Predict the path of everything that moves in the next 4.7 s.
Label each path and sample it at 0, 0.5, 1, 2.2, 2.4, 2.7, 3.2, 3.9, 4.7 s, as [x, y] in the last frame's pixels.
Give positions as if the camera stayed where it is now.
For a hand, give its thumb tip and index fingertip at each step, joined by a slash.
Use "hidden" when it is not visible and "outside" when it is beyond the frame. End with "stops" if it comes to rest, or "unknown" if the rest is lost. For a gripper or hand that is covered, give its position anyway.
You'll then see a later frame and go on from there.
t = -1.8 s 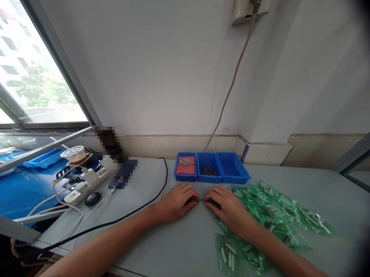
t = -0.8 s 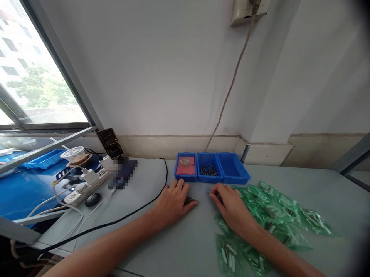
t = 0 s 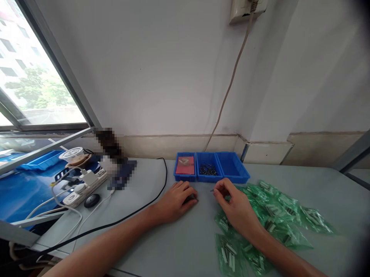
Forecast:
small metal pin: [213, 191] [211, 184] [212, 183] [214, 182] [214, 186] [212, 185] [215, 181] stops
right hand: [215, 189]/[217, 193] [216, 186]/[217, 189] [218, 184]/[213, 185] [218, 185]/[215, 186] [216, 187]/[215, 189] [215, 188]/[215, 190] [217, 182]/[213, 188] [213, 186]/[218, 190] [216, 183]/[213, 187]

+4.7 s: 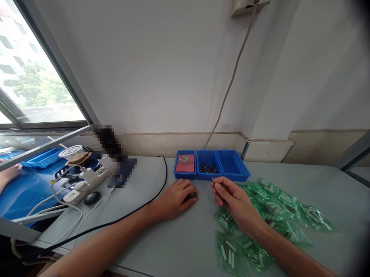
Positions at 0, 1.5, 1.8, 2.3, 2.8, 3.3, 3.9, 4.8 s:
small metal pin: [213, 180] [213, 181] [214, 182] [219, 177] [214, 182] [216, 179] [218, 177] [209, 188]

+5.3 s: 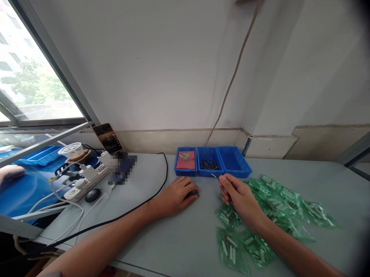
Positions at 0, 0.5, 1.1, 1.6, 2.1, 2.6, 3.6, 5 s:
right hand: [220, 175]/[223, 190] [220, 172]/[221, 180] [206, 198]/[201, 195] [206, 199]/[205, 200] [207, 198]/[206, 201] [206, 197]/[207, 202] [211, 197]/[210, 201] [210, 195]/[207, 193]

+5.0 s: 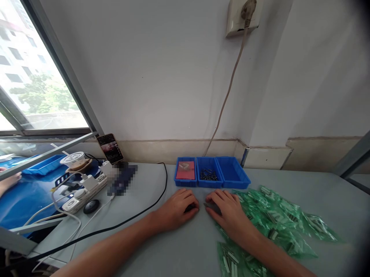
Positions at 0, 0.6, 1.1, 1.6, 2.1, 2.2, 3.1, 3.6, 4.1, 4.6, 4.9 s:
small metal pin: [205, 204] [206, 201] [208, 195] [212, 192] [213, 190] stops
right hand: [210, 206]/[207, 204] [210, 201]/[209, 205] [214, 195]/[208, 195] [216, 192]/[211, 192] [217, 191]/[212, 191] [217, 190]/[213, 190] [219, 189]/[217, 191] [218, 186]/[215, 191] [217, 189]/[216, 192] [215, 191]/[215, 193] [217, 188]/[214, 193]

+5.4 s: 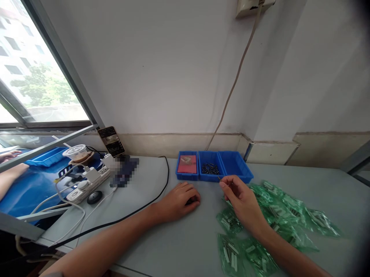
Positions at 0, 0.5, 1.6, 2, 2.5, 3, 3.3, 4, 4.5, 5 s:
small metal pin: [220, 181] [220, 182] [219, 179] [215, 183] [217, 179] [213, 184] [217, 179] hidden hidden hidden
right hand: [221, 182]/[221, 186] [220, 182]/[221, 186] [221, 181]/[218, 184] [218, 184]/[219, 188] [220, 182]/[219, 186] [215, 187]/[219, 189] [220, 179]/[223, 191] [221, 178]/[217, 174] [208, 202]/[208, 207] [209, 200]/[208, 205]

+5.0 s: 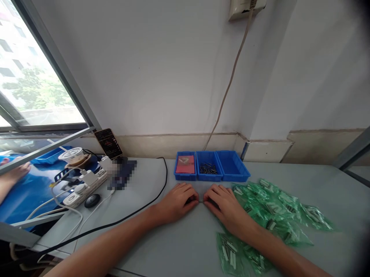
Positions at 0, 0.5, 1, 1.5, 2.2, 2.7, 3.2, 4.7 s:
small metal pin: [201, 202] [208, 192] [210, 188] [218, 190] [215, 182] [217, 180] [215, 184] [211, 183]
left hand: [197, 202]/[196, 202] [197, 202]/[196, 201] [196, 200]/[191, 196] [196, 200]/[191, 196] [196, 200]/[192, 198] stops
right hand: [208, 200]/[206, 205] [212, 193]/[216, 197] [213, 189]/[222, 197] [218, 181]/[220, 187] [217, 184]/[213, 179] [219, 182]/[215, 187] [217, 184]/[212, 185] [216, 186]/[214, 187]

